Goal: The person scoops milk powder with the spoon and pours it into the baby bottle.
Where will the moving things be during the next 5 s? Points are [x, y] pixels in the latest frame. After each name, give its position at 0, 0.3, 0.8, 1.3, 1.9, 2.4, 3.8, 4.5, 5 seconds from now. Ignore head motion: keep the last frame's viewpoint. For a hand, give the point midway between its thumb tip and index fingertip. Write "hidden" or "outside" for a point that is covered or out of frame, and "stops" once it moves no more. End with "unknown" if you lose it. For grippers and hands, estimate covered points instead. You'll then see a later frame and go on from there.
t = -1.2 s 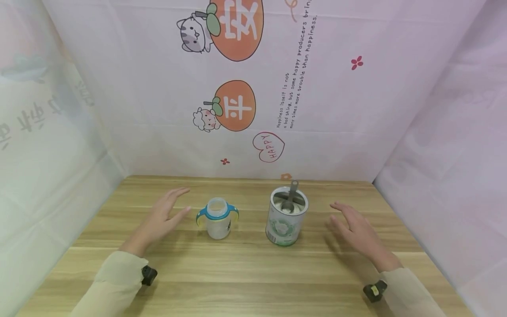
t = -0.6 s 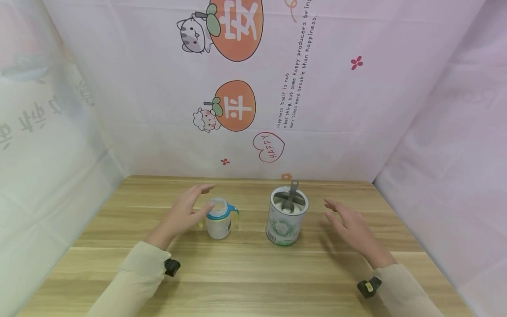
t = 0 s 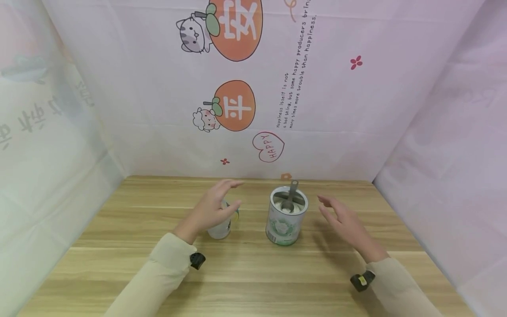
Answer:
left hand: [248, 192] [260, 191] [277, 200] [281, 204] [291, 201] stops
right hand: [325, 201] [320, 197] [312, 189] [309, 184] [301, 185] [296, 185] [306, 195] [300, 195] [296, 200]

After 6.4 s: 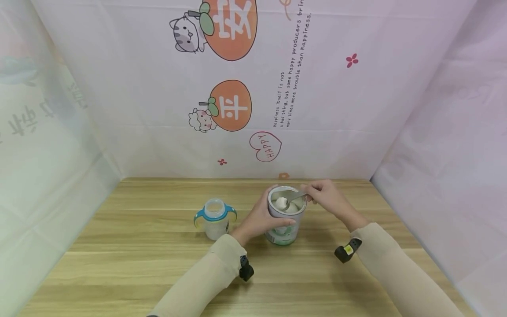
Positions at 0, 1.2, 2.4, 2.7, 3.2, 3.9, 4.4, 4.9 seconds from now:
metal measuring spoon: [293, 197] [296, 197] [296, 196] [295, 193] [288, 188] [272, 183] [258, 183] [242, 184]
left hand: [291, 202] [292, 202] [290, 200] [286, 199] [280, 195] [259, 184] [235, 183] [223, 197]
right hand: [309, 193] [313, 192] [315, 191] [313, 189] [309, 184] [289, 178] [277, 178] [260, 180]

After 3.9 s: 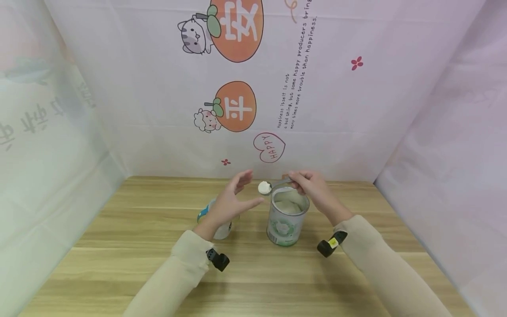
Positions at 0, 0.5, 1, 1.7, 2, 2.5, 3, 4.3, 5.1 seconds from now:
metal measuring spoon: [276, 183] [262, 183] [246, 184] [231, 189] [228, 191] [226, 195] [225, 198] [226, 202] [226, 204]
left hand: [262, 184] [239, 183] [227, 197] [224, 209] stops
right hand: [293, 179] [281, 179] [263, 180] [247, 183] [243, 185] [240, 190] [235, 192] [232, 204] [234, 206]

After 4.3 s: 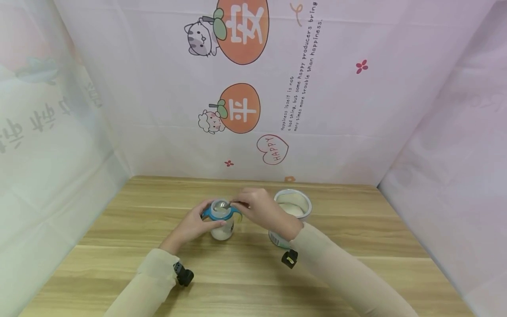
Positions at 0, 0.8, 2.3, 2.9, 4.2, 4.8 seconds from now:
metal measuring spoon: [230, 203] [229, 205] [233, 197] [238, 195] [276, 188] [292, 189]
left hand: [227, 210] [227, 210] [227, 209] [229, 209] [246, 194] [270, 195]
right hand: [235, 205] [237, 207] [245, 195] [252, 192] [292, 183] [309, 184]

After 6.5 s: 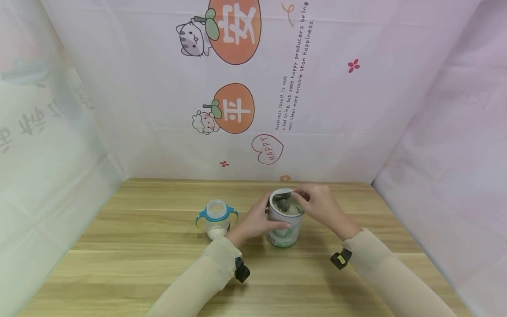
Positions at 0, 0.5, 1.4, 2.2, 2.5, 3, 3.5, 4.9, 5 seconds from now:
right hand: [297, 195] [291, 199] [289, 207] [302, 195] [306, 193] [308, 192] [311, 190] stops

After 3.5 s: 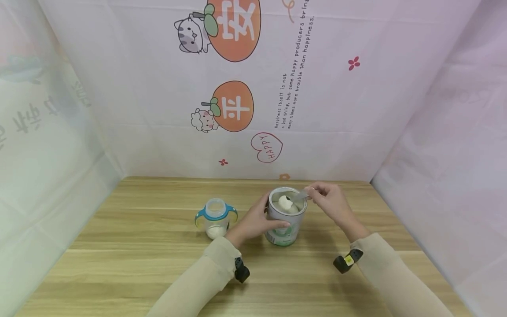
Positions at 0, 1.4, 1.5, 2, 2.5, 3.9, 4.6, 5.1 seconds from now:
metal measuring spoon: [296, 198] [296, 196] [296, 196] [297, 195] [296, 193] [260, 185] [241, 188] [235, 189]
left hand: [290, 206] [290, 206] [290, 206] [289, 204] [284, 201] [245, 191] [224, 199] [225, 211]
right hand: [311, 189] [313, 189] [313, 189] [314, 187] [313, 185] [278, 179] [258, 182] [252, 182]

